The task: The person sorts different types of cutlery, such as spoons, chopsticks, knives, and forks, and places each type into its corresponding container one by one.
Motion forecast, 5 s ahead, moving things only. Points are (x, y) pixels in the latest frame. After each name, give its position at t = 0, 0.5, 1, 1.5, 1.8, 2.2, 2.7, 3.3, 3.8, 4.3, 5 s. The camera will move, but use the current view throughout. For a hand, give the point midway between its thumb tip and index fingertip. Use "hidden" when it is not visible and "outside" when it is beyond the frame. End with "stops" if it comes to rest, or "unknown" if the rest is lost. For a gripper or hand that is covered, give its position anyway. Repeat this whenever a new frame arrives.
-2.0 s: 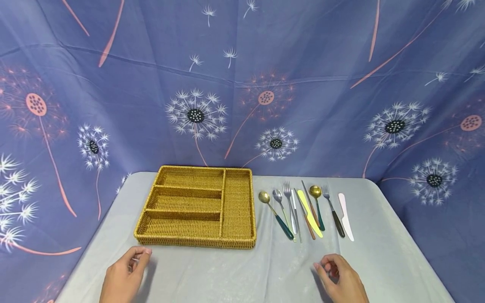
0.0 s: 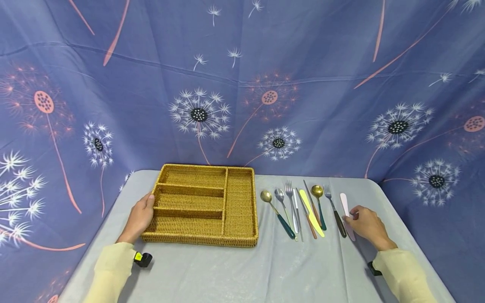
pale pink plastic knife: (348, 216) (348, 216) (349, 217) (350, 220) (351, 222) (352, 223) (350, 221) (341, 219) (330, 217) (316, 214) (293, 211)
right hand: (357, 218) (355, 218) (357, 220) (358, 223) (357, 225) (357, 224) (355, 224) (346, 223) (333, 219) (320, 218) (296, 215)

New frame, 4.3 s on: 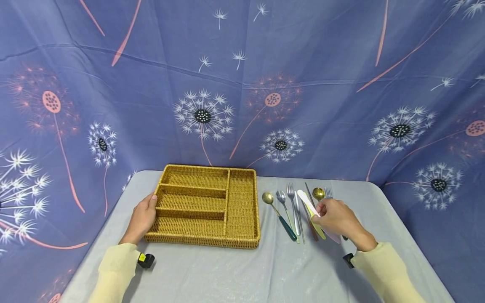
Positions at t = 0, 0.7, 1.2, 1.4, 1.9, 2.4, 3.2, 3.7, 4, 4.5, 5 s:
pale pink plastic knife: (318, 216) (294, 213) (277, 210) (268, 208) (252, 205) (244, 202) (241, 203) (242, 205) (242, 208) stops
right hand: (322, 220) (298, 217) (280, 213) (272, 212) (255, 211) (247, 207) (244, 207) (244, 210) (246, 209) (246, 205) (273, 215)

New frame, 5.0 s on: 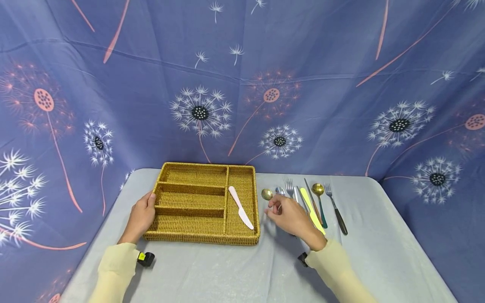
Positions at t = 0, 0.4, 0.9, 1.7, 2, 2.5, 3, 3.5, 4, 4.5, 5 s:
right hand: (273, 212) (301, 222) (330, 220) (345, 211) (345, 214) (346, 215) (346, 216) (347, 221) (348, 222) (347, 220) (342, 217)

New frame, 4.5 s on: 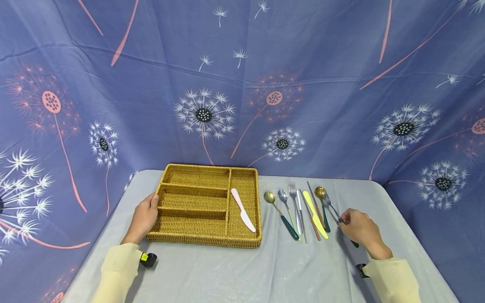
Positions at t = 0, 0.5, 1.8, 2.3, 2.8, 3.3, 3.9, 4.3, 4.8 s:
black-handled fork: (339, 218) (336, 216) (310, 205) (293, 199) (275, 195) (255, 188) (238, 182) (225, 178) (207, 177)
right hand: (350, 224) (346, 221) (317, 210) (300, 203) (282, 200) (263, 191) (249, 184) (235, 179) (216, 177)

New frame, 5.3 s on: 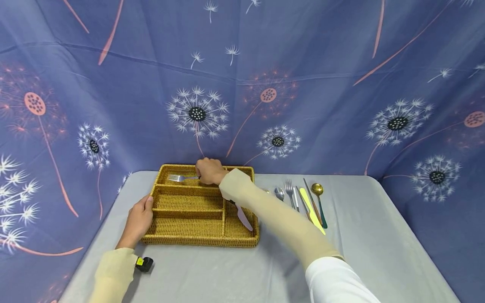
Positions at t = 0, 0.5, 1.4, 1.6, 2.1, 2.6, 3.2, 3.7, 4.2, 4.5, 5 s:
right hand: (202, 179) (201, 181) (206, 182) (207, 183) (219, 180) (261, 197) (300, 219) (321, 217) (331, 205) (330, 208) (328, 210)

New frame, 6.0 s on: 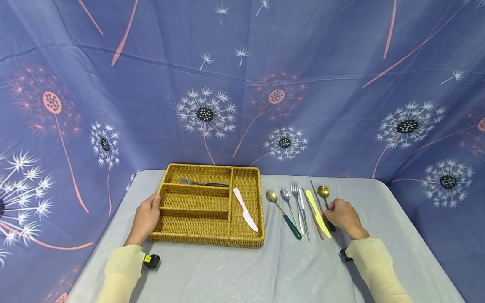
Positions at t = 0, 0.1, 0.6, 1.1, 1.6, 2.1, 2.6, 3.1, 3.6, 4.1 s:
gold spoon with green handle: (328, 209) (328, 209) (329, 210) (332, 213) (337, 220) (338, 225) (338, 228) (335, 228) (327, 225) (322, 223)
right hand: (336, 214) (336, 214) (338, 217) (340, 222) (343, 229) (347, 233) (346, 236) (342, 234) (333, 234) (329, 231)

